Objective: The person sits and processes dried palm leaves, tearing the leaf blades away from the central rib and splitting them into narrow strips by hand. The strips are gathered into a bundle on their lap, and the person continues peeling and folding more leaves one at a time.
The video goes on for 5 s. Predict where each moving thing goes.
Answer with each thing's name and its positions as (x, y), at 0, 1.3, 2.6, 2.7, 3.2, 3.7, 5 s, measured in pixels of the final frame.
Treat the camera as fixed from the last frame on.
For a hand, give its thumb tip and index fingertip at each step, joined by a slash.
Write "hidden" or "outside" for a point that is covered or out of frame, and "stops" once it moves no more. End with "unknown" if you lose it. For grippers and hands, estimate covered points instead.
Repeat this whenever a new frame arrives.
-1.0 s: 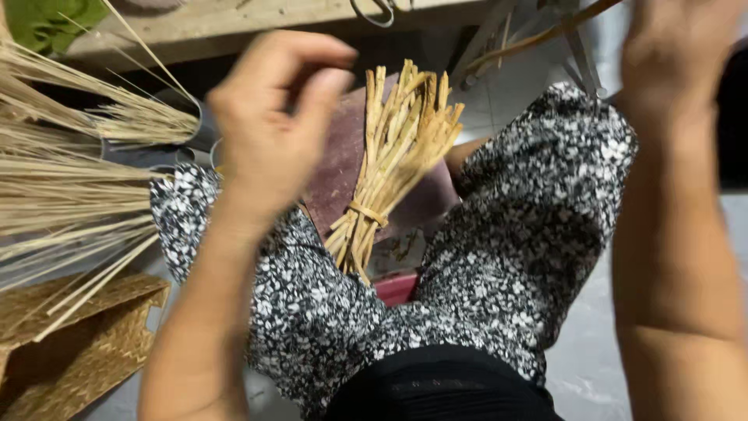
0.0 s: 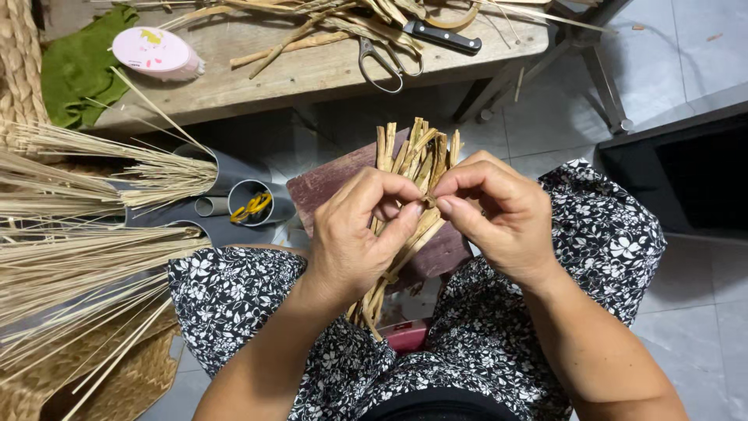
dried palm leaf strip: (430, 196) (429, 199) (435, 179) (438, 165) (429, 163) (422, 162) (409, 159)
left hand: (416, 206)/(410, 193) (426, 208)/(413, 206) (413, 179)/(414, 160) (390, 168)/(400, 149) (373, 161)/(394, 148) (390, 164)/(400, 149) (373, 155)/(387, 147)
right hand: (441, 203)/(442, 193) (434, 197)/(439, 191) (472, 161)/(462, 157) (487, 143)/(474, 143) (458, 152)/(453, 149) (472, 145)/(460, 143) (466, 150)/(462, 145)

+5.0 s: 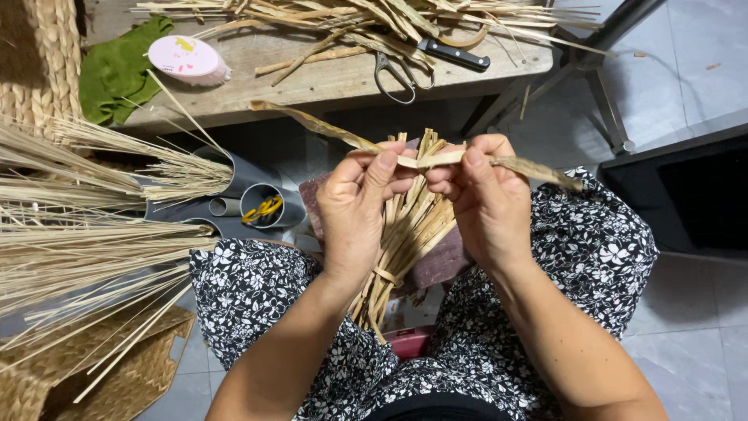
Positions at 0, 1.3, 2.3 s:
right hand: (474, 154)/(471, 150) (455, 158)/(455, 152) (460, 154)/(458, 151)

